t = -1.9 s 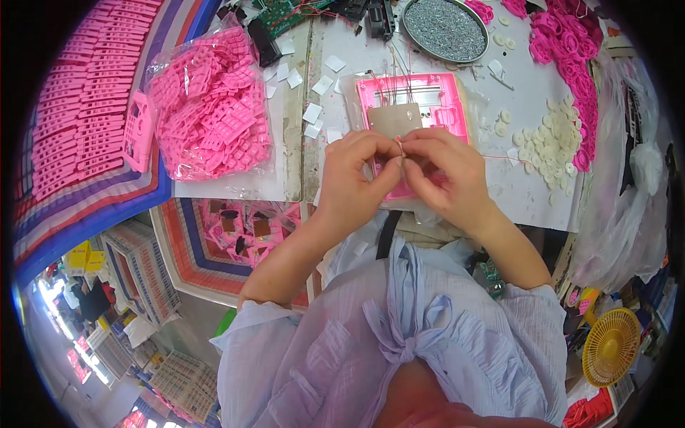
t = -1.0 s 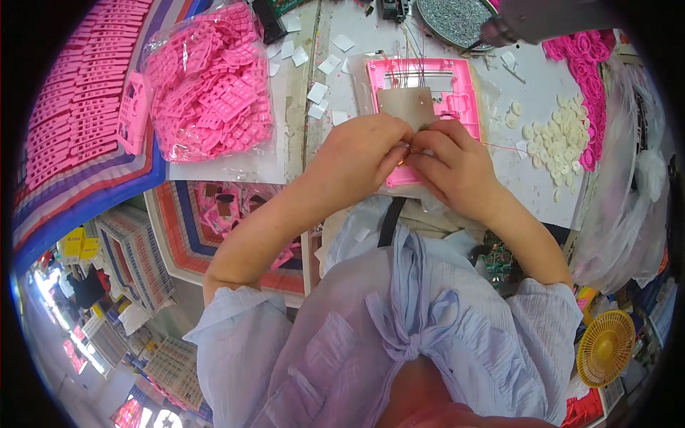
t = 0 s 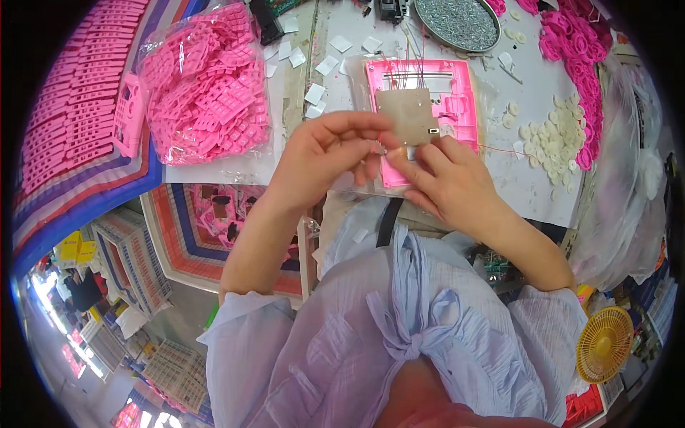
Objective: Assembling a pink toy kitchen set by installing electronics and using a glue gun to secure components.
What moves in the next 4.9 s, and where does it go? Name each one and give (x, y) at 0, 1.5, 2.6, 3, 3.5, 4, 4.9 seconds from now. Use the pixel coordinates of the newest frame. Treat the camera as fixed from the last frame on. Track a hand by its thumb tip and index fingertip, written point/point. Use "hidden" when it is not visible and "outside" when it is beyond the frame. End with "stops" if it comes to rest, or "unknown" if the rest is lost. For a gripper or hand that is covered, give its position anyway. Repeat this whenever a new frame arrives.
left hand: (371, 140)/(387, 121) (432, 184)/(440, 177) (432, 191)/(457, 176) (406, 65)/(398, 54) (418, 80)/(420, 73) (414, 83)/(412, 75) (420, 89)/(417, 84)
right hand: (412, 190)/(400, 157) (471, 182)/(474, 171) (418, 72)/(430, 72) (422, 93)/(421, 83) (443, 85)/(444, 72) (441, 125)/(446, 120) (450, 110)/(454, 105)

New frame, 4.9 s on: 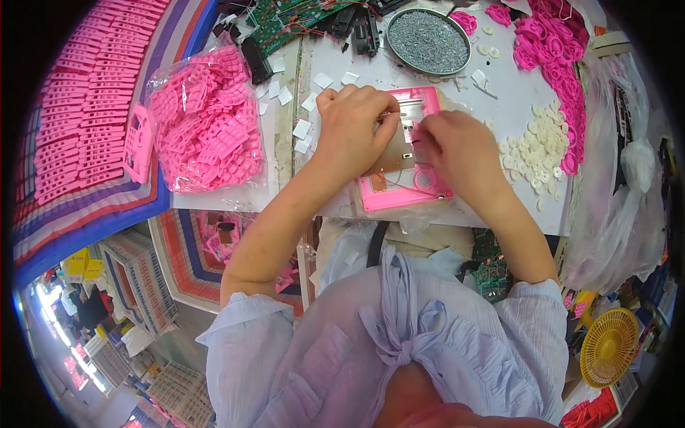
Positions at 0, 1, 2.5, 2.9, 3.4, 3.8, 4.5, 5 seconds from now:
left hand: (395, 117)/(392, 113) (403, 119)/(395, 110) (398, 111)/(393, 113) (399, 104)/(401, 97) (367, 94)/(353, 89) (392, 120)/(389, 102) (381, 118)/(376, 112) (383, 130)/(380, 123)
right hand: (425, 134)/(428, 129) (421, 139)/(426, 127) (422, 148)/(412, 126) (423, 151)/(413, 123) (429, 159)/(416, 141) (415, 115)/(410, 108) (410, 120)/(412, 111) (423, 143)/(419, 128)

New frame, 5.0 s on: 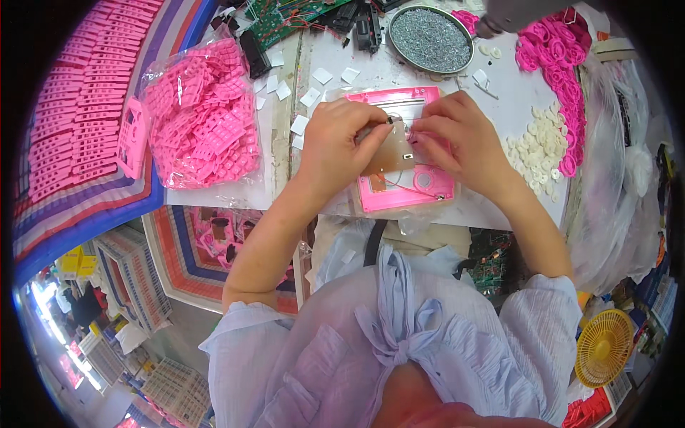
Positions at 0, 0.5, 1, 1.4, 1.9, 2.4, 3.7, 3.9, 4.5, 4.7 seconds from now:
black plastic module: hidden hidden outside (469, 104) (411, 137) (403, 130) (398, 132) (401, 132) (381, 150) (388, 149)
left hand: (384, 128)/(381, 120) (388, 134)/(388, 127) (382, 128)/(381, 121) (367, 122)/(365, 113) (373, 122)/(369, 115) (373, 123)/(371, 115) (398, 115)/(394, 107) (400, 114)/(395, 108) (380, 130)/(372, 129) (380, 131)/(373, 131)
right hand: (423, 142)/(420, 127) (418, 138)/(404, 100) outside (473, 115)/(465, 87) (414, 150)/(404, 108) (426, 136)/(422, 102) (418, 146)/(419, 124) (421, 145)/(420, 120) (402, 164)/(395, 134) (408, 162)/(398, 130)

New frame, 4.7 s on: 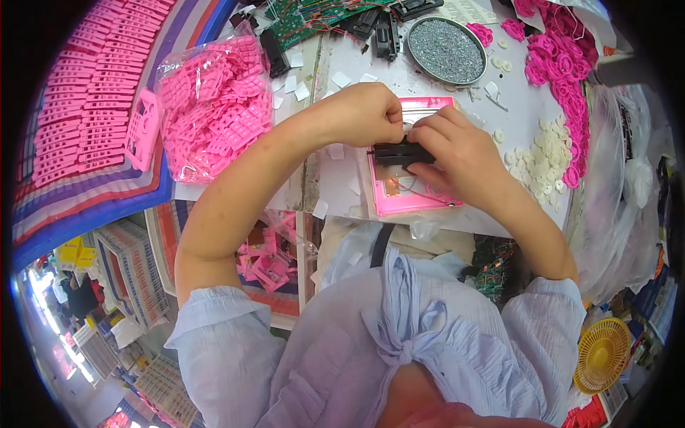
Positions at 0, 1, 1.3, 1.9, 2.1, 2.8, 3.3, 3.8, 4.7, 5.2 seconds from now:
black plastic module: (404, 154) (425, 144) (425, 144) (425, 144) (425, 144) (399, 155) (391, 157) (407, 146) (413, 111) (404, 110)
gray electric screwdriver: (520, 14) (494, 11) (535, 26) (601, 187) (595, 186) (547, 155) (529, 183) (581, 21) stops
left hand: (395, 137)/(387, 136) (445, 59)/(448, 54) (451, 58)/(451, 55) (425, 168)/(430, 158) (424, 173)/(421, 165) (401, 180)/(391, 146) (400, 179)/(394, 148) (400, 171)/(392, 134) (402, 158)/(390, 111) (396, 155)/(389, 109)
right hand: (421, 168)/(413, 137) outside outside (555, 178)/(557, 112) (532, 193)/(536, 128) (433, 139)/(445, 103) (404, 159)/(424, 139) (439, 164)/(424, 109) (429, 118)/(426, 91) (418, 123)/(410, 99)

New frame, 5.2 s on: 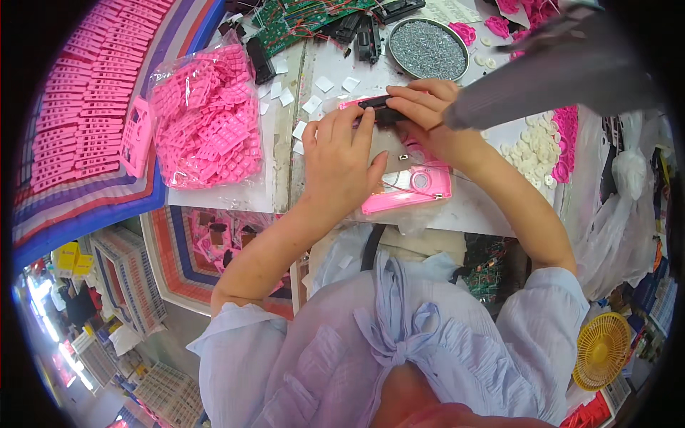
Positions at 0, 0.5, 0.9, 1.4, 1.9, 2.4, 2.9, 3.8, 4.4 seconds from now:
black plastic module: (383, 110) (389, 112) (413, 107) (413, 107) (413, 107) (402, 112) (403, 115) hidden hidden
gray electric screwdriver: (551, 77) (551, 77) (524, 5) (566, 85) (583, 113) (537, 62) (469, 42) outside outside
magenta plastic knob: hidden hidden hidden hidden hidden hidden hidden (482, 38) (450, 72)
left hand: (380, 156)/(371, 111) (375, 139)/(375, 109) (423, 58)/(412, 54) (420, 127)/(415, 122) (411, 134)/(406, 130) (400, 130)/(394, 107) (396, 129)/(395, 108) (342, 198)/(342, 178) (407, 141)/(403, 128)
right hand: (402, 124)/(392, 100) (501, 85)/(495, 60) outside (499, 75)/(497, 50) (495, 107)/(497, 66) (451, 55)/(458, 43) (390, 62)/(404, 53) (492, 39)/(492, 33) (457, 71)/(458, 59)

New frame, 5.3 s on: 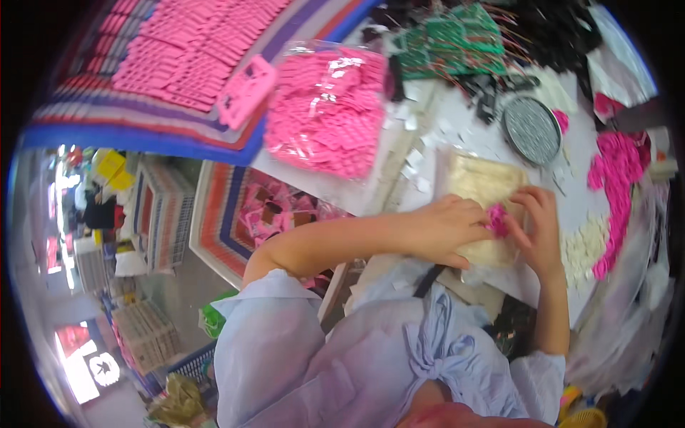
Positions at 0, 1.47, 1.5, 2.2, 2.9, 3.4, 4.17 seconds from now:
pink plastic panel with keypad holes: hidden (409, 143) (413, 148) (510, 206) (500, 204) (485, 201) (485, 186)
printed Hello Kitty card: hidden (651, 246) (652, 247) (479, 212) (480, 205) (474, 213) (476, 193)
left hand: (467, 258)/(489, 225) (372, 138)/(367, 94) (379, 145)/(377, 102) (459, 210)/(477, 198) (474, 215)/(454, 128) (453, 170)/(441, 137) (436, 177)/(445, 188)
right hand: (516, 216)/(521, 201) (643, 268)/(649, 260) (649, 271)/(656, 263) (556, 203)/(578, 163) (523, 221)/(520, 184) (489, 248)/(501, 189) (489, 254)/(501, 202)

